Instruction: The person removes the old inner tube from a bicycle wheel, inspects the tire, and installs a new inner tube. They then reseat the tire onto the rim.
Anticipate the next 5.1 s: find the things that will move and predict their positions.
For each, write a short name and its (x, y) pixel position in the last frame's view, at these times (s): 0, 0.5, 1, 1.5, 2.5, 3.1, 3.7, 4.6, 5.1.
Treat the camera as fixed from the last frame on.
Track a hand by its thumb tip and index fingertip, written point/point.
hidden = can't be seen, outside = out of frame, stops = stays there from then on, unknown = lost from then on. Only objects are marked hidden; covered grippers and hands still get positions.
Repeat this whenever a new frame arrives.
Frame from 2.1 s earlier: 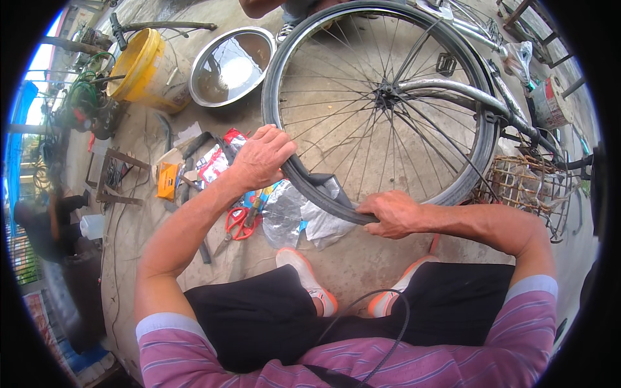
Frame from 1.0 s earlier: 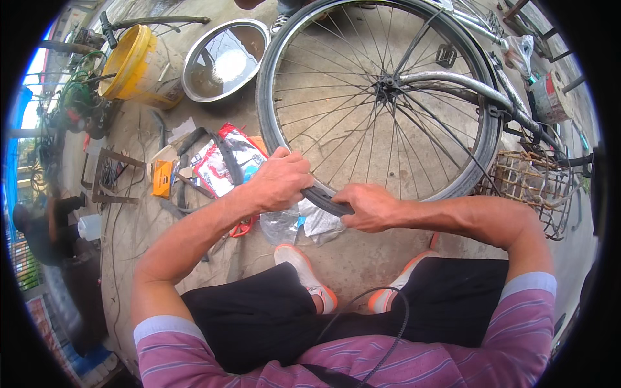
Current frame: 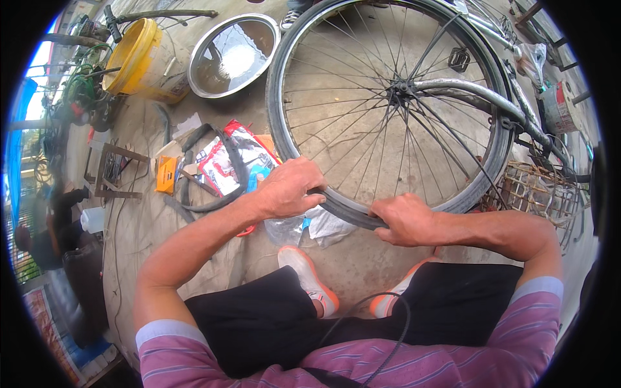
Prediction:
left hand: (318, 197)/(321, 187) (265, 129)/(271, 143) (270, 123)/(284, 130) (272, 130)/(289, 141) (294, 141)/(292, 153) (292, 148)/(300, 154) (291, 150)/(301, 153) (275, 128)/(282, 137) (287, 129)/(286, 139)
right hand: (381, 231)/(376, 216) (312, 178)/(310, 165) (319, 165)/(325, 154) (318, 165)/(327, 156) (319, 165)/(328, 156) (320, 164)/(329, 155) (321, 183)/(330, 158) (321, 188)/(328, 162) (351, 204)/(353, 179)

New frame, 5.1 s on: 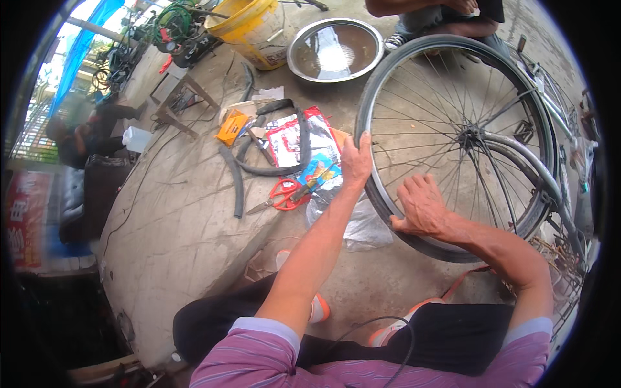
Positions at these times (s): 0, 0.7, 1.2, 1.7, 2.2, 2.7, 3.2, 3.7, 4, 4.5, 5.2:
left hand: (368, 132)/(361, 141) (366, 141)/(369, 151) (367, 123)/(359, 135) (364, 125)/(359, 135) (355, 134)/(365, 146) (370, 124)/(359, 135) (362, 145)/(365, 154) (371, 126)/(360, 136) (362, 133)/(365, 144) (366, 121)/(357, 131) (369, 130)/(352, 122)
right hand: (396, 219)/(406, 198) (389, 186)/(385, 161) (382, 197)/(393, 181) (392, 218)/(404, 205) (388, 205)/(390, 187) (386, 210)/(391, 190) (384, 197)/(385, 177) (385, 203)/(392, 184) (383, 209)/(394, 191) (392, 221)/(400, 205) (382, 179)/(386, 165)

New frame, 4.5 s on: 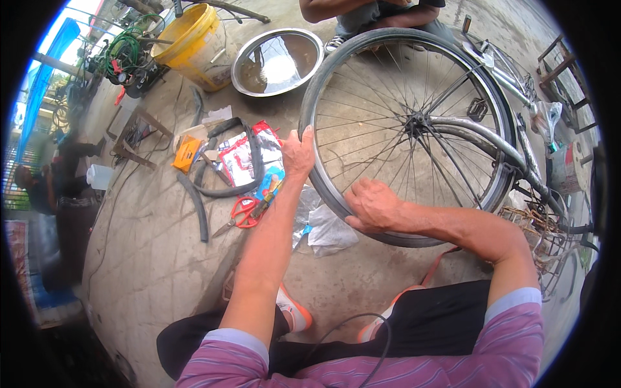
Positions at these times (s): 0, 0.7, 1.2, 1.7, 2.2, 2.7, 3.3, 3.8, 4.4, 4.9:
left hand: (309, 128)/(302, 140) (312, 137)/(295, 131) (313, 141)/(298, 135) (317, 114)/(298, 121) (312, 115)/(306, 128) (310, 117)/(297, 116) (307, 129)/(299, 122) (307, 111)/(300, 124) (325, 206)/(331, 190) (326, 219)/(332, 208)
right hand: (350, 221)/(356, 203) (332, 182)/(334, 167) (326, 170)/(331, 159) (314, 172)/(328, 165) (318, 175)/(331, 170) (327, 194)/(340, 184) (325, 188)/(333, 175) (318, 178)/(327, 161) (346, 214)/(350, 199) (357, 226)/(356, 208)

